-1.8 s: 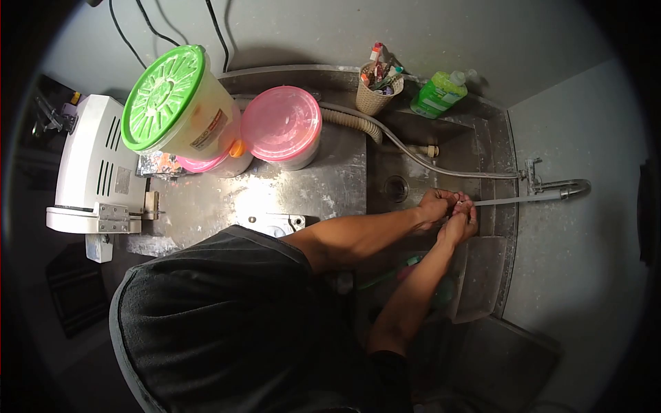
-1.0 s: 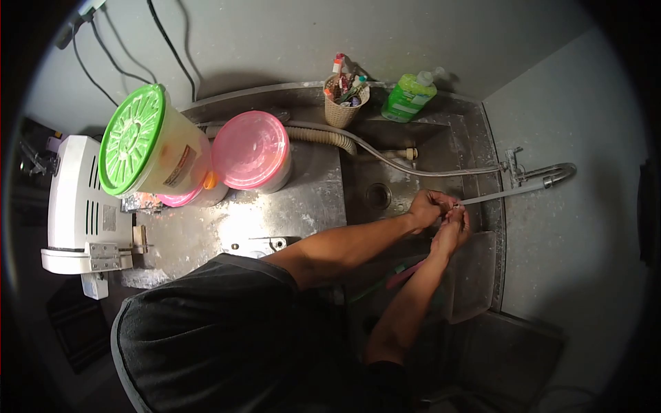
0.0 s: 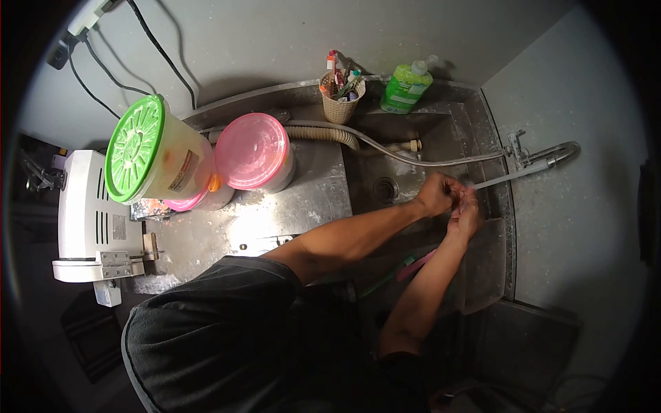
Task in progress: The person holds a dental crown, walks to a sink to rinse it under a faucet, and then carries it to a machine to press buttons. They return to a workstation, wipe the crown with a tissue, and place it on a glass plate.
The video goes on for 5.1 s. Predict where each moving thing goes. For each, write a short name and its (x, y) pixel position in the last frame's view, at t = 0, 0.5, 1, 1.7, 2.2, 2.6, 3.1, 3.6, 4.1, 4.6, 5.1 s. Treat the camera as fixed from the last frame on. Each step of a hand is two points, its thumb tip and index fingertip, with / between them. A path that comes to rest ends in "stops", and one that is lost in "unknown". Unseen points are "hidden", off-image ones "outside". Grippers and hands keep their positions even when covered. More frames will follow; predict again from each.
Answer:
small dental crown: (460, 193) (456, 193) (456, 194) (461, 192) (463, 189) (461, 189) (459, 190) (460, 188) (475, 190) stops
left hand: (458, 195)/(462, 194) (454, 191)/(455, 192) (457, 191)/(456, 192) (460, 187)/(457, 191) (461, 184)/(459, 193) (455, 190)/(456, 190) (453, 191)/(454, 188) (454, 189)/(459, 184) (472, 191)/(473, 189) (467, 186)/(471, 185) (469, 192)/(470, 186)
right hand: (472, 188)/(463, 186) (467, 186)/(455, 183) (470, 186)/(460, 189) (471, 187)/(464, 185) (470, 186)/(466, 187) (464, 190)/(463, 188) (464, 191)/(463, 186) (465, 192)/(464, 187) (476, 200)/(478, 195) stops

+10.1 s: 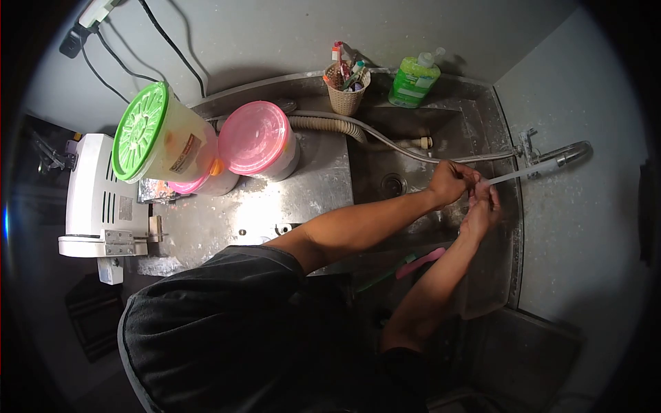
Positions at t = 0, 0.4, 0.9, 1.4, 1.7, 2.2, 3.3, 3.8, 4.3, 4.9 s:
small dental crown: (478, 183) (478, 182) (478, 185) (473, 184) (474, 184) (477, 184) (484, 183) (471, 184) (446, 184) (331, 170)
left hand: (475, 180)/(477, 179) (473, 181)/(474, 178) (472, 182)/(475, 181) (467, 179)/(469, 177) (467, 180)/(469, 177) (471, 182)/(470, 179) (475, 184)/(478, 179) (466, 187)/(469, 184) (439, 184)/(442, 180) (319, 183)/(321, 168)
right hand: (484, 181)/(483, 178) (477, 187)/(481, 183) (481, 188)/(482, 187) (475, 184)/(478, 186) (475, 185)/(478, 186) (476, 186)/(492, 181) (486, 185)/(491, 178) (540, 172)/(542, 173) (542, 173)/(545, 175) (338, 175)/(338, 168)

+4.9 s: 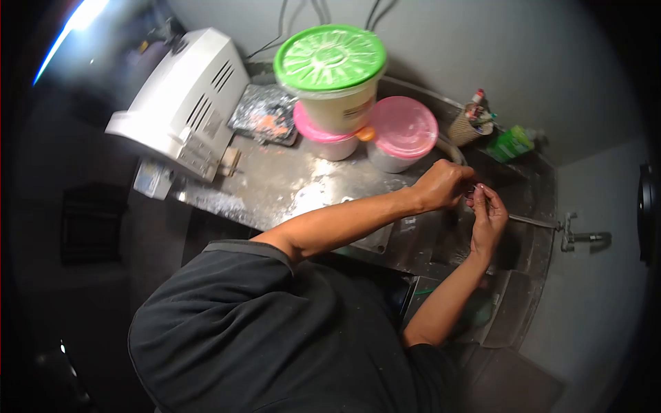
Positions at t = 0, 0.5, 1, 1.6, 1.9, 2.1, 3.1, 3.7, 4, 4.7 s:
small dental crown: (478, 186) (471, 205) (433, 185) (138, 207) (109, 219) (99, 218) (83, 220) (82, 222) (84, 221) (80, 254)
left hand: (468, 191)/(475, 181) (344, 208)/(334, 191) (67, 262)/(63, 237) (42, 247)/(43, 237) (45, 253)/(47, 245) (60, 232)/(63, 228) (81, 222)/(81, 218) (82, 223)/(82, 220) (83, 221)/(85, 220) (77, 257)/(80, 254)
right hand: (480, 191)/(479, 186) (474, 207)/(474, 207) (434, 191)/(438, 188) (138, 205)/(141, 203) (110, 219)/(112, 217) (98, 220)/(101, 216) (83, 224)/(85, 218) (81, 221)/(84, 220) (82, 220)/(85, 220) (81, 249)/(81, 253)

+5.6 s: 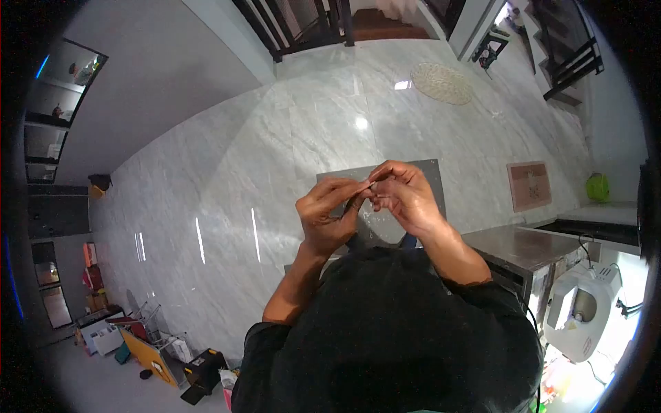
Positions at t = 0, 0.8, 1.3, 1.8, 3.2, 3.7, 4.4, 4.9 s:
small dental crown: (370, 185) (374, 184) (326, 185) (236, 196) (130, 146) (100, 161) (81, 197) (73, 201)
left hand: (363, 193)/(365, 182) (372, 188)/(369, 183) (322, 188)/(320, 184) (236, 197)/(229, 194) (130, 148)/(130, 147) (101, 162)/(101, 161) (82, 197)/(82, 197) (74, 202)/(74, 203)
right hand: (376, 185)/(372, 182) (381, 189)/(376, 182) (341, 182)/(337, 170) (236, 193)/(240, 198) (130, 131)/(133, 134) (98, 159)/(100, 158) (79, 195)/(80, 195) (73, 201)/(74, 201)

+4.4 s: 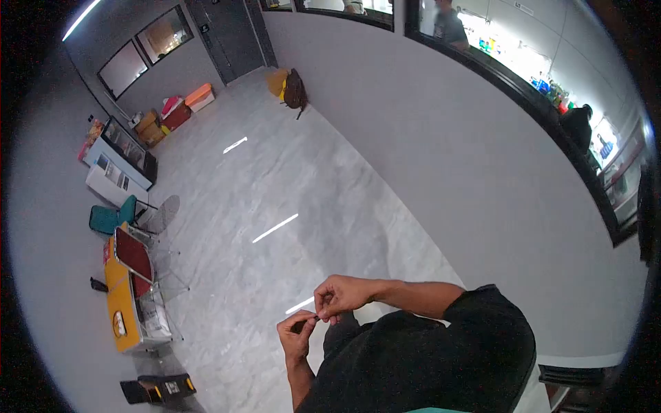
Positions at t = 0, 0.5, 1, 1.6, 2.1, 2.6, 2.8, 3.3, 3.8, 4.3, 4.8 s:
small dental crown: (317, 317) (255, 167) (211, 126) (163, 120) (147, 123) (137, 124) (131, 121) (130, 119) (130, 115) (135, 108) (141, 95)
left hand: (317, 319)/(316, 317) (254, 170)/(253, 168) (210, 128)/(210, 129) (163, 122)/(162, 123) (148, 123)/(146, 125) (136, 125)/(136, 125) (131, 122)/(131, 122) (130, 120)/(130, 120) (129, 116)/(129, 116) (135, 109)/(134, 108) (141, 96)/(140, 96)
right hand: (322, 316)/(323, 316) (256, 166)/(258, 166) (210, 124)/(211, 124) (162, 120)/(163, 120) (148, 122)/(147, 122) (137, 123)/(137, 123) (132, 120)/(132, 120) (131, 119)/(131, 119) (130, 114)/(130, 115) (135, 107)/(135, 108) (142, 95)/(141, 95)

